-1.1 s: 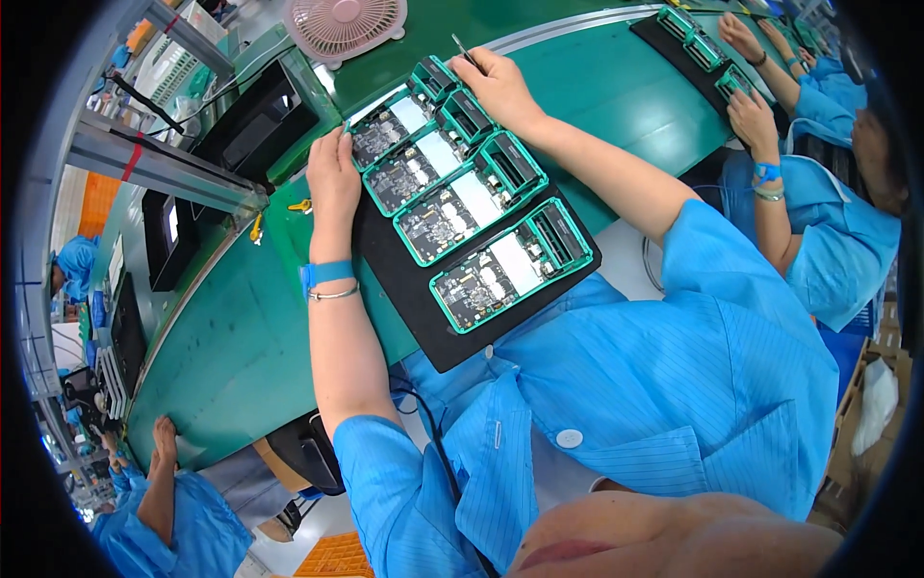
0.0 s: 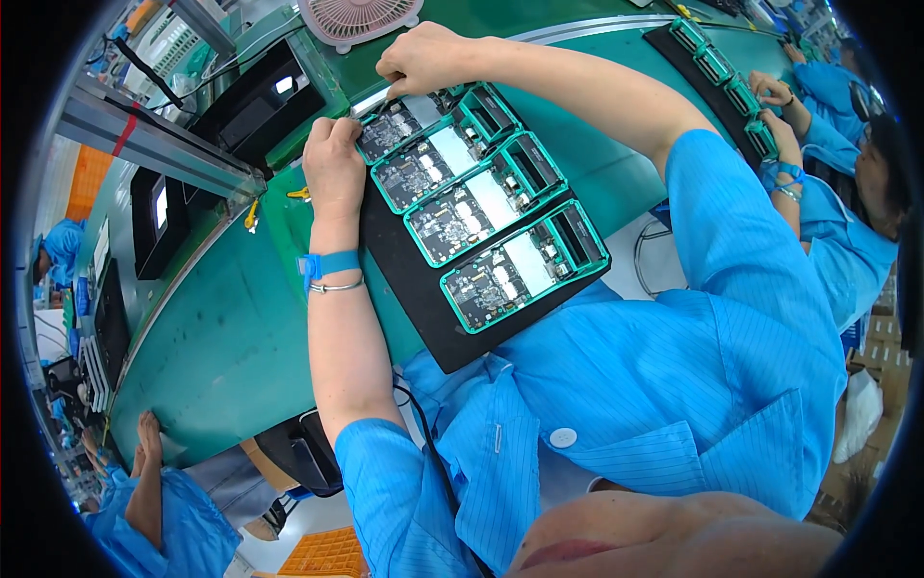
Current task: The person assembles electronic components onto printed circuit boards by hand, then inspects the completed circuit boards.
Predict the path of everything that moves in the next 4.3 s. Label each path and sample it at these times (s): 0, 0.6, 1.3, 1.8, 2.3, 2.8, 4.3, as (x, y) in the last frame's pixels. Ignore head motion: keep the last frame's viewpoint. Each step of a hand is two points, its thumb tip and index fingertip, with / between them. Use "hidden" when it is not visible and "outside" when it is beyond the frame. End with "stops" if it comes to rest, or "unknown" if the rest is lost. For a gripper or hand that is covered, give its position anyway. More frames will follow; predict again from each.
thin metal tweezers: (381, 98) (380, 103) (378, 104) (381, 105) (381, 107) (404, 146) (404, 150)
left hand: (351, 130)/(354, 126) (353, 135)/(357, 130) (352, 136)/(355, 131) (354, 136)/(358, 130) (355, 130)/(356, 130) (373, 169)/(373, 168) (379, 180)/(382, 179)
right hand: (393, 97)/(405, 80) (394, 99)/(405, 80) (391, 102)/(402, 82) (394, 101)/(404, 82) (394, 103)/(403, 83) (419, 135)/(438, 112) (421, 148)/(430, 125)

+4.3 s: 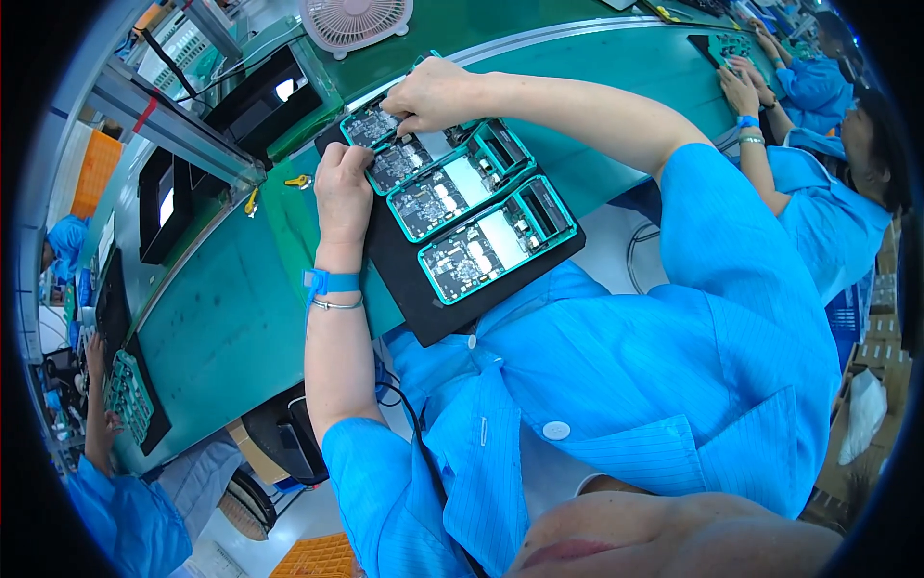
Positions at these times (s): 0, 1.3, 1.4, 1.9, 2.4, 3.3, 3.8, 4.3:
thin metal tweezers: (388, 134) (418, 175) (419, 177) (421, 177) (425, 176) (422, 178) (450, 227) (457, 234)
left hand: (365, 161)/(368, 159) (390, 197)/(390, 193) (391, 198)/(393, 193) unknown
right hand: (403, 133)/(412, 112) (434, 170)/(451, 145) (436, 169)/(454, 145) (436, 174)/(448, 150) (439, 174)/(444, 152) (441, 172)/(444, 153) (472, 218)/(478, 194) (477, 229)/(484, 204)

